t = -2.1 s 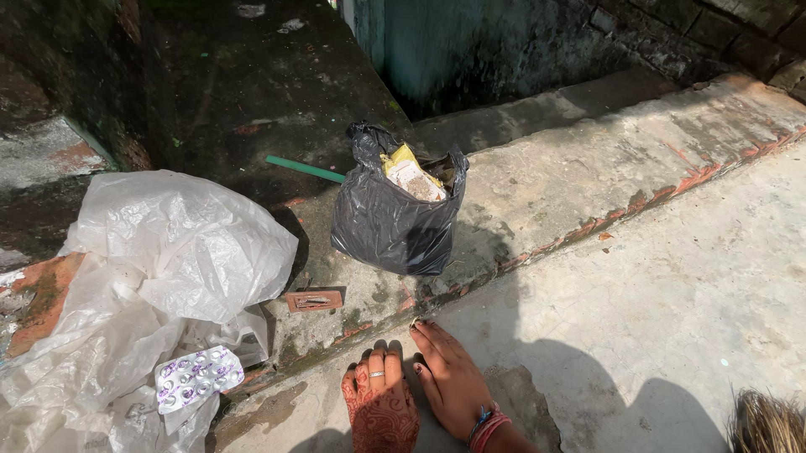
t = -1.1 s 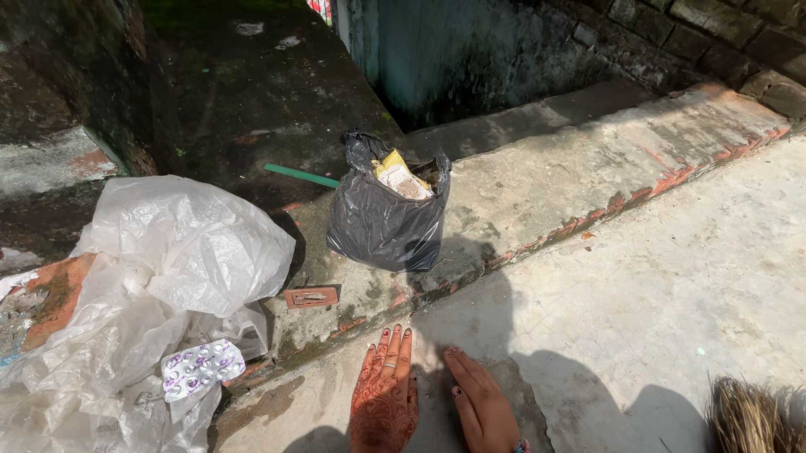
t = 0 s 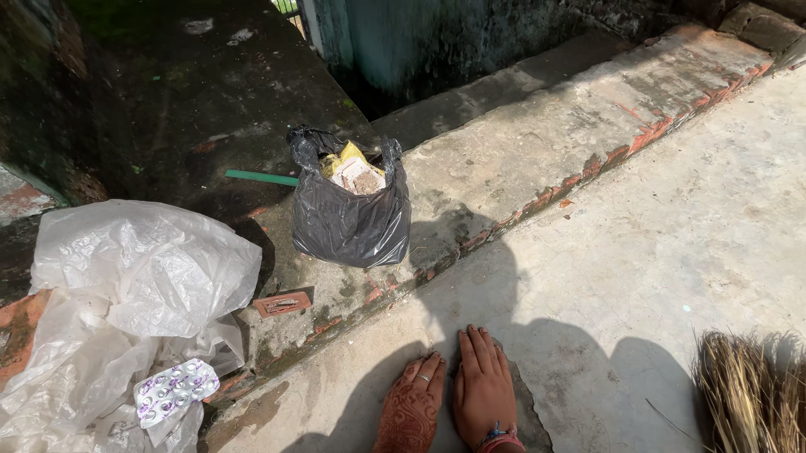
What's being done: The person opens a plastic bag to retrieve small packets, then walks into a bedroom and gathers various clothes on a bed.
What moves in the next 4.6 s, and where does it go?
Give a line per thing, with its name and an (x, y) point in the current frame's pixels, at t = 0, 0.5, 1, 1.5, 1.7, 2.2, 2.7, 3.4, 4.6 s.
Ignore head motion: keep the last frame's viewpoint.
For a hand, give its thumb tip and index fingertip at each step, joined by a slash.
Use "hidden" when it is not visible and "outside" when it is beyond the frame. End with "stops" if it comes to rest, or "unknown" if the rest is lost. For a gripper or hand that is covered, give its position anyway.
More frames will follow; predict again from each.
black plastic bag: (351, 210) (351, 210) (351, 210) (351, 210) (351, 210) (351, 210) (351, 210) (361, 207) (271, 249)
left hand: (435, 387)/(440, 355) (428, 364)/(425, 351) (348, 159)/(350, 147) (361, 269)/(371, 232) (427, 387)/(394, 352) (442, 357)/(438, 323) (414, 385)/(422, 368) (332, 161)/(304, 125) (248, 174)/(248, 185)
right hand: (462, 368)/(465, 330) (462, 369)/(464, 334) (459, 365)/(462, 330) (457, 367)/(461, 329) (457, 368)/(459, 330) (459, 367)/(462, 328) (459, 370)/(462, 331) (409, 189)/(369, 133) (255, 203)/(256, 194)

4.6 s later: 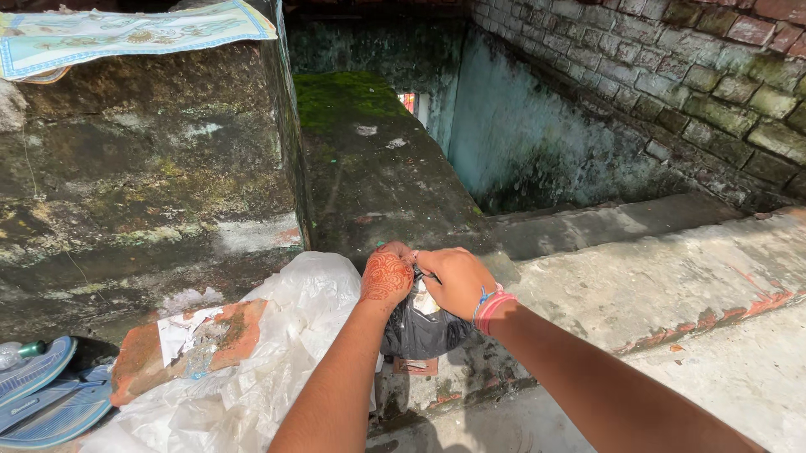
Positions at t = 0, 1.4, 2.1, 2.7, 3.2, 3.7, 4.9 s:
left hand: (413, 254)/(408, 261) (386, 309)/(377, 308) (339, 175)/(370, 178) (387, 208)/(364, 173) (426, 198)/(407, 165) (376, 240)/(353, 198) unknown
right hand: (427, 278)/(431, 272) (436, 275)/(432, 274) (387, 202)/(391, 183) (414, 216)/(413, 188) (436, 162)/(412, 171) (445, 242)/(436, 192) unknown

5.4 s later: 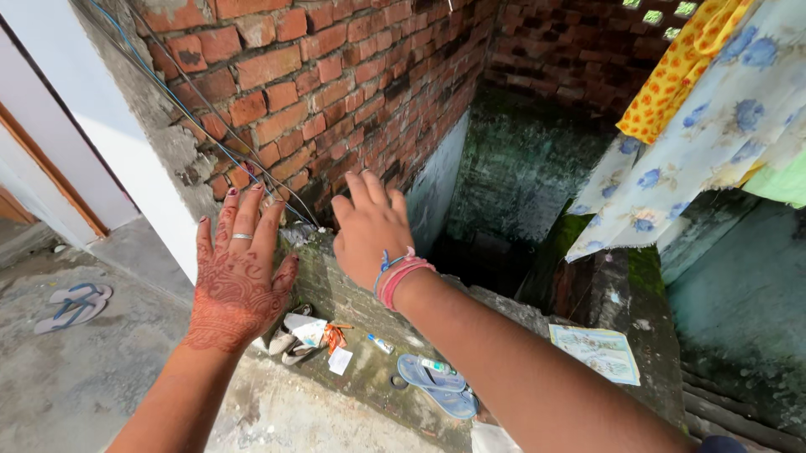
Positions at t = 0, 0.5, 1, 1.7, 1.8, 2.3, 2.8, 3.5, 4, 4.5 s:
left hand: (294, 262)/(277, 199) (76, 129)/(36, 57) outside outside outside outside outside outside outside outside
right hand: (345, 233)/(340, 202) (69, 109)/(49, 71) outside outside outside outside outside outside outside outside

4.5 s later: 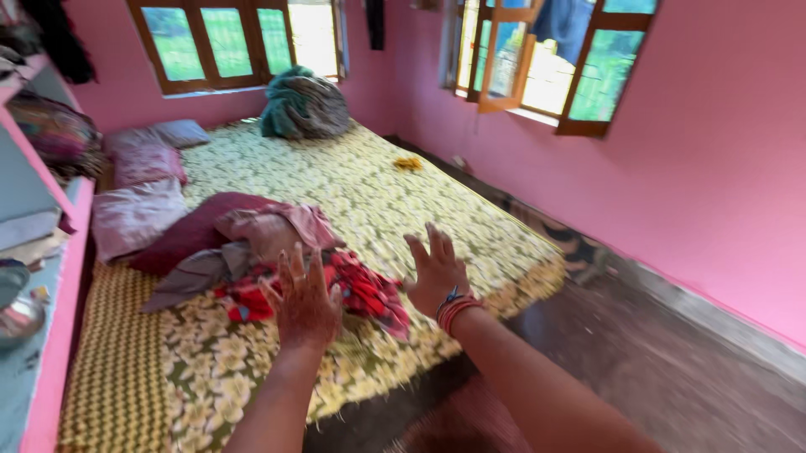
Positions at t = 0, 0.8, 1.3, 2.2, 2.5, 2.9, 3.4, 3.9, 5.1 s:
brown pillow with pink checked cloth: (280, 232) (280, 232) (280, 229) (277, 253) (277, 248) (246, 249) (183, 365) outside outside
left hand: (337, 287)/(313, 253) (296, 219)/(285, 204) (281, 212)/(255, 211) (284, 228)/(254, 229) (279, 225)/(260, 224) (245, 219)/(233, 221) (173, 303)/(164, 303) outside (248, 278)/(246, 283)
right hand: (406, 282)/(408, 236) (294, 194)/(278, 210) (310, 226)/(311, 218) (297, 243)/(315, 234) (293, 236)/(307, 227) (267, 233)/(281, 221) (217, 321)/(212, 324) outside (298, 267)/(294, 265)

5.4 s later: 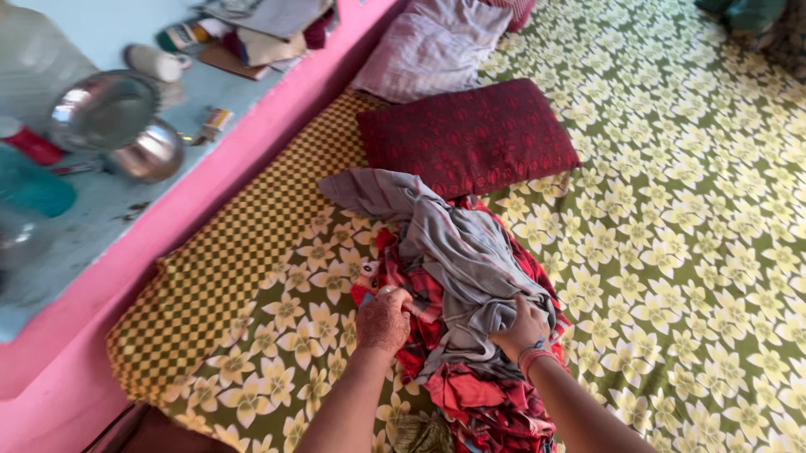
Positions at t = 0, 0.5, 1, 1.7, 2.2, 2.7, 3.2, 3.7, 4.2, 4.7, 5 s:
grey striped garment: (469, 264) (463, 258) (460, 254) (130, 346) outside outside outside stops
red plaid patterned cloth: (463, 377) (463, 377) (458, 355) (389, 341) outside outside outside (281, 445) outside (230, 429) (257, 402)
left hand: (403, 310)/(405, 301) (464, 303)/(416, 263) (441, 294)/(431, 287) (112, 378)/(85, 367) outside outside outside outside outside (272, 383)/(227, 332) (344, 363)/(319, 318)
right hand: (492, 337)/(518, 293) (474, 358)/(520, 294) (476, 328)/(493, 299) (197, 380)/(209, 337) outside outside outside/(152, 430) (306, 438)/(311, 416) outside (391, 333)/(399, 295) (426, 327)/(436, 271)

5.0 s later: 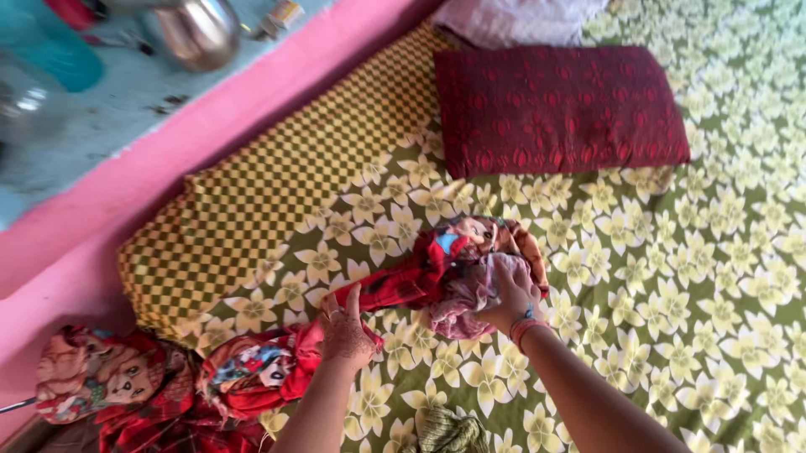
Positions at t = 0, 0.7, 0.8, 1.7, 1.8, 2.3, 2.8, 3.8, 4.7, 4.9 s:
red plaid patterned cloth: (271, 365) (235, 382) (215, 395) outside stops
small olive green cloth: (448, 432) (448, 432) (448, 432) (448, 432) (448, 432) outside outside outside hidden hidden
left hand: (372, 339)/(352, 282) (324, 315)/(324, 299) (320, 319)/(314, 298) (243, 395)/(253, 371) (305, 405)/(310, 375) outside/(378, 434) (103, 420)/(53, 414) (78, 437)/(67, 365) unknown
right hand: (473, 317)/(495, 256) (369, 313)/(373, 296) (328, 327)/(325, 302) (372, 377)/(355, 354) (410, 383)/(404, 352) (427, 438)/(434, 418) (211, 441)/(198, 407) (257, 438)/(283, 351) unknown

